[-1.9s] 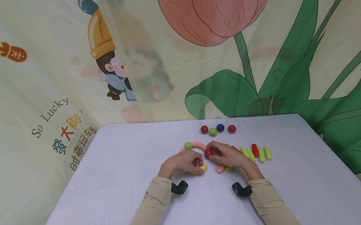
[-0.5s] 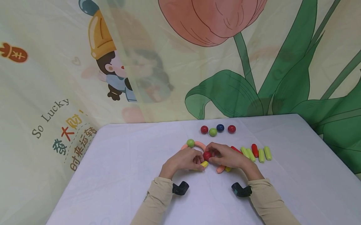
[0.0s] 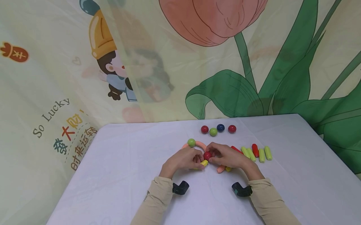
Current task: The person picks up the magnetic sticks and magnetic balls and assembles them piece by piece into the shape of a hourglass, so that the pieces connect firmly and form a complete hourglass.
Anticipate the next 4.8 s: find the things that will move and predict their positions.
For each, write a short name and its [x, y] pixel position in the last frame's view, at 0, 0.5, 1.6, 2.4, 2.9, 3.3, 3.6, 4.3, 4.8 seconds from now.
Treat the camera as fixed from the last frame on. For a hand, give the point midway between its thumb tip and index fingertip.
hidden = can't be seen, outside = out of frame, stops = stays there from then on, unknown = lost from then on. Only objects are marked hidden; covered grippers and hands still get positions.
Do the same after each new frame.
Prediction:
light green magnetic stick: [269, 153] [269, 153] [269, 153] [269, 153] [269, 153] [267, 153] [267, 153] [263, 144] [250, 143]
left hand: [202, 167] [202, 162] [187, 145] stops

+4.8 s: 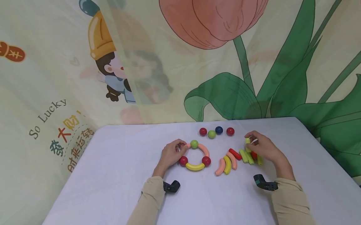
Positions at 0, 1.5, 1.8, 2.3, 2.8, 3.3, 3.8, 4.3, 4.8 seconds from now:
light green magnetic stick: [248, 145] [225, 147] [221, 148] [215, 150] [210, 152] stops
right hand: [244, 142] [222, 144] [218, 144] [212, 147] [208, 150] [206, 151] [205, 152] [214, 146] [242, 140]

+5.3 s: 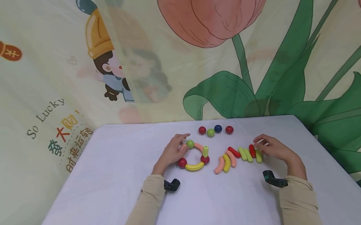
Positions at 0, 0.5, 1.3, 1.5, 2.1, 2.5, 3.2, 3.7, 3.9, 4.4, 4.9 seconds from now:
yellow curved magnetic stick: [195, 167] [195, 168] [198, 169] [198, 169] [201, 165] [203, 161] [203, 156] stops
light green magnetic stick: [205, 151] [205, 151] [202, 149] [201, 149] [198, 145] [195, 144] [191, 144] stops
light green magnetic stick: [259, 156] [259, 156] [259, 157] [259, 157] [260, 157] [260, 155] [258, 149] [258, 146] [258, 146] [252, 145] [243, 143]
left hand: [188, 141] [190, 145] [189, 149] [191, 148] [190, 149] [190, 150] [188, 149] [193, 147] [193, 149] [191, 150] [189, 149]
right hand: [253, 145] [253, 150] [255, 152] [255, 152] [256, 153] [256, 151] [253, 146] [254, 142] [253, 141] [249, 141] [240, 140]

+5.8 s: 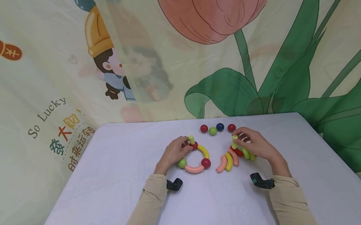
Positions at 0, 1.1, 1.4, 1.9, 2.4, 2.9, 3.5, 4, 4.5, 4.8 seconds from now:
yellow curved magnetic stick: [205, 151] [205, 150] [205, 150] [204, 149] [203, 148] [203, 149] [202, 149] [200, 146] [198, 144] [197, 143]
light green magnetic stick: [192, 140] [192, 139] [192, 139] [192, 139] [192, 139] [192, 139] [189, 141] [187, 140] [185, 142] [184, 142]
light green magnetic stick: [235, 142] [221, 147] [216, 149] [210, 153] [208, 155] [208, 155] [208, 154] [208, 149] [207, 144] [207, 142]
right hand: [233, 139] [219, 145] [214, 147] [208, 152] [206, 154] [207, 153] [233, 139] [241, 138] [246, 139] [249, 140]

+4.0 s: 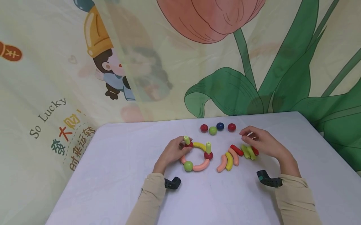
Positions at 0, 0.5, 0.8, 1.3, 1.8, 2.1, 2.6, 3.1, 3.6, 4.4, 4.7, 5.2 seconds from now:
light green magnetic stick: [187, 140] [185, 141] [184, 142] [184, 143] [184, 145] [184, 147] [184, 149] [185, 150] stops
light green magnetic stick: [208, 148] [207, 143] [207, 142] [206, 141] [205, 141] [203, 141] [203, 141] [203, 140] [203, 140] [202, 136] stops
red magnetic stick: [256, 151] [256, 151] [256, 151] [256, 151] [255, 149] [254, 147] [252, 140] [240, 140] [231, 141] [224, 145] [221, 146] [217, 148]
left hand: [190, 146] [189, 145] [189, 147] [189, 146] [189, 150] [190, 153] [190, 156] [191, 155] stops
right hand: [241, 137] [246, 138] [249, 140] [251, 142] [250, 146] [251, 144] [250, 137] [239, 136] [229, 138] [222, 143] [219, 145] [214, 147]

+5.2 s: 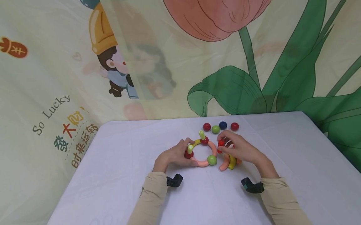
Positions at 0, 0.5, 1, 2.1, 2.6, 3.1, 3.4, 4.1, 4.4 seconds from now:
red magnetic stick: [221, 146] [217, 149] [215, 150] stops
left hand: [195, 154] [195, 155] [195, 155] [194, 160] [193, 158] [189, 149] [184, 142] stops
right hand: [217, 146] [213, 149] [212, 150] [209, 153] [211, 154] [219, 148] [222, 145] [229, 136] [232, 132]

